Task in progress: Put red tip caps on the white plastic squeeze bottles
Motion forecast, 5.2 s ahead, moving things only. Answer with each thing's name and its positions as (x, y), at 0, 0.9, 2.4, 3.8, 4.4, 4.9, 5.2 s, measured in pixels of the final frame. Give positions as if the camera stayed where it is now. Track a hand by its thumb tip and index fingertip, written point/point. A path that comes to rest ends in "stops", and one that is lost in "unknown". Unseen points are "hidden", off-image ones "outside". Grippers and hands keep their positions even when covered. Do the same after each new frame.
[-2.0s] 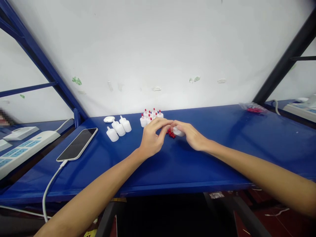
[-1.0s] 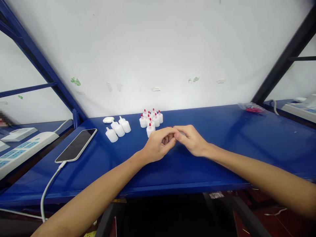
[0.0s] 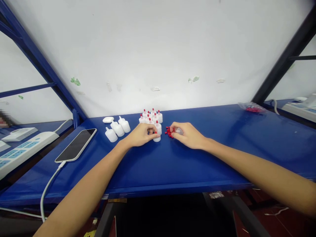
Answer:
white plastic nozzle top: (179, 131) (178, 126) (174, 131) (157, 131) hidden hidden hidden
stack of white plastic nozzle tops: (125, 126) (125, 126) (125, 126) (125, 126) (125, 126) (120, 130) (121, 133)
left hand: (160, 135)/(156, 137) (166, 137)/(165, 135) (170, 130)/(172, 127) (155, 124)/(156, 121) (87, 101)/(97, 104) (101, 102)/(108, 107) (100, 102)/(109, 107)
right hand: (172, 133)/(171, 134) (179, 127)/(177, 131) (173, 132)/(173, 137) (173, 125)/(169, 125) (116, 112)/(115, 114) (119, 119)/(119, 124) (120, 121)/(120, 128)

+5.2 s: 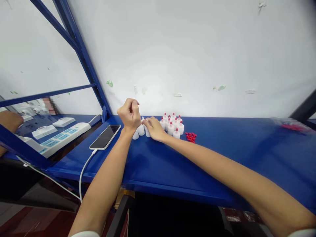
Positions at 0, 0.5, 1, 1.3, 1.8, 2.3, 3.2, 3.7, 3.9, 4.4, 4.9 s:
stack of white plastic nozzle tops: (148, 131) (158, 150) (218, 149) (212, 140) (219, 125) (219, 128) (215, 130) (207, 131) (209, 130) (209, 130) (217, 129)
white plastic nozzle top: hidden hidden hidden hidden (228, 170) (278, 194) (205, 143) (202, 140) (204, 139) (201, 140) hidden
left hand: (134, 102)/(139, 107) (143, 106)/(147, 111) (190, 147)/(194, 144) (190, 146)/(192, 147) (195, 145)/(198, 145) (300, 224)/(297, 230) (202, 134)/(202, 137) (194, 132)/(193, 134) (192, 131)/(190, 132) (192, 130)/(191, 132) (202, 134)/(200, 134)
right hand: (144, 121)/(142, 126) (153, 142)/(153, 148) (216, 144)/(211, 146) (205, 133)/(206, 136) (205, 124)/(212, 127) (210, 123)/(213, 129) (211, 118)/(210, 125) (201, 123)/(201, 128) (206, 120)/(204, 127) (211, 118)/(204, 126) (209, 121)/(209, 123)

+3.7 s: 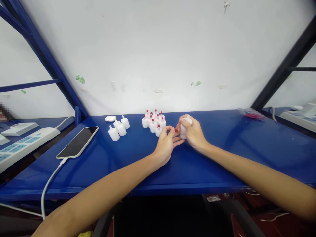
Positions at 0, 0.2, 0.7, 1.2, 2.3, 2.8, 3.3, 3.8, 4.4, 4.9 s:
stack of white plastic nozzle tops: (186, 126) (188, 125) (187, 125) (194, 123) (184, 137) (184, 139) (183, 126) (191, 125) (186, 127) (183, 128)
left hand: (175, 128)/(174, 130) (173, 127)/(172, 128) (173, 125)/(172, 128) (182, 129)/(180, 130) (180, 130)/(178, 131) (181, 133)/(181, 133) (158, 120)/(156, 121) (160, 122)/(159, 121) (173, 140)/(174, 139) (172, 126)/(178, 124)
right hand: (181, 118)/(181, 124) (185, 115)/(184, 122) (188, 113)/(184, 121) (187, 116)/(188, 118) (176, 124)/(179, 140) (174, 128)/(182, 142) (181, 127)/(179, 125) (188, 122)/(186, 123) (182, 123)/(182, 126) (183, 131)/(179, 132)

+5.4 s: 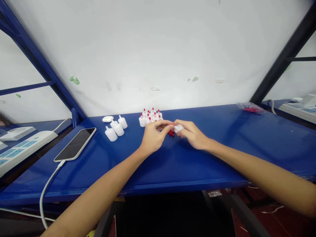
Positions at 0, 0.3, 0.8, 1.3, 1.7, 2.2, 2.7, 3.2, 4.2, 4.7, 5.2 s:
stack of white plastic nozzle tops: (179, 128) (183, 130) (182, 132) (183, 121) (183, 121) (183, 123) (178, 129) (180, 131) hidden hidden (181, 126)
white plastic nozzle top: hidden hidden (172, 130) (157, 131) hidden hidden hidden hidden hidden hidden hidden
left hand: (175, 126)/(175, 125) (178, 133)/(179, 131) (171, 130)/(170, 130) (157, 129)/(157, 124) (167, 137)/(170, 133) (169, 138)/(170, 137) (172, 128)/(174, 127) (174, 133)/(179, 128) (151, 115)/(150, 121) (159, 123)/(156, 125) (165, 125)/(165, 128)
right hand: (179, 132)/(177, 133) (174, 129)/(182, 137) (176, 124)/(181, 136) (182, 124)/(178, 120) (180, 127)/(177, 124) (180, 128)/(180, 128) (178, 134)/(173, 131) (172, 133)/(176, 137) (175, 122)/(177, 132) (174, 126)/(176, 132) (179, 131)/(175, 128)

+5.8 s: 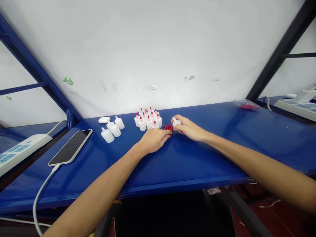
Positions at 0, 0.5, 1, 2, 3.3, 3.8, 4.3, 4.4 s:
stack of white plastic nozzle tops: (176, 123) (176, 128) (176, 132) (156, 128) hidden hidden hidden hidden
left hand: (169, 136)/(172, 135) (167, 129)/(167, 129) (170, 133)/(172, 130) (153, 119)/(156, 118) (55, 106)/(66, 105) (59, 116)/(69, 115) (65, 116)/(75, 118) (71, 117)/(81, 119)
right hand: (175, 128)/(172, 124) (175, 132)/(172, 132) (173, 136)/(171, 135) (172, 123)/(170, 128) (104, 129)/(102, 122) (99, 137)/(102, 131) (98, 143)/(101, 136) (101, 138)/(104, 133)

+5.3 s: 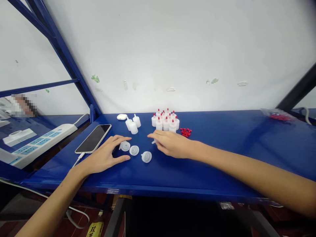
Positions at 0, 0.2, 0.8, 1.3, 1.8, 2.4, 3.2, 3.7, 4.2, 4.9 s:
stack of white plastic nozzle tops: (155, 142) (157, 156) (150, 154) (176, 145) (186, 134) (197, 133) (197, 139) (190, 139) (197, 136) (192, 135)
white plastic nozzle top: (125, 146) (127, 148) (134, 152) hidden hidden hidden hidden hidden hidden hidden
white plastic nozzle top: (134, 151) (134, 151) (140, 150) (159, 147) (176, 136) (178, 137) (181, 138) hidden hidden hidden
white plastic nozzle top: (147, 157) (147, 157) (144, 151) (166, 146) hidden hidden hidden hidden hidden hidden
left hand: (130, 157)/(133, 139) (133, 158)/(135, 138) (142, 154)/(145, 147) (166, 152)/(167, 144) (183, 141)/(180, 133) (192, 140)/(187, 130) (191, 144)/(179, 138) (183, 141)/(181, 135) (179, 124)/(187, 122) (186, 129)/(194, 118)
right hand: (157, 144)/(148, 139) (157, 159)/(147, 147) (147, 163)/(150, 155) (172, 150)/(172, 144) (184, 134)/(187, 133) (198, 124)/(196, 126) (196, 132)/(197, 134) (183, 141)/(187, 134) (188, 137)/(189, 132) (191, 130)/(186, 133)

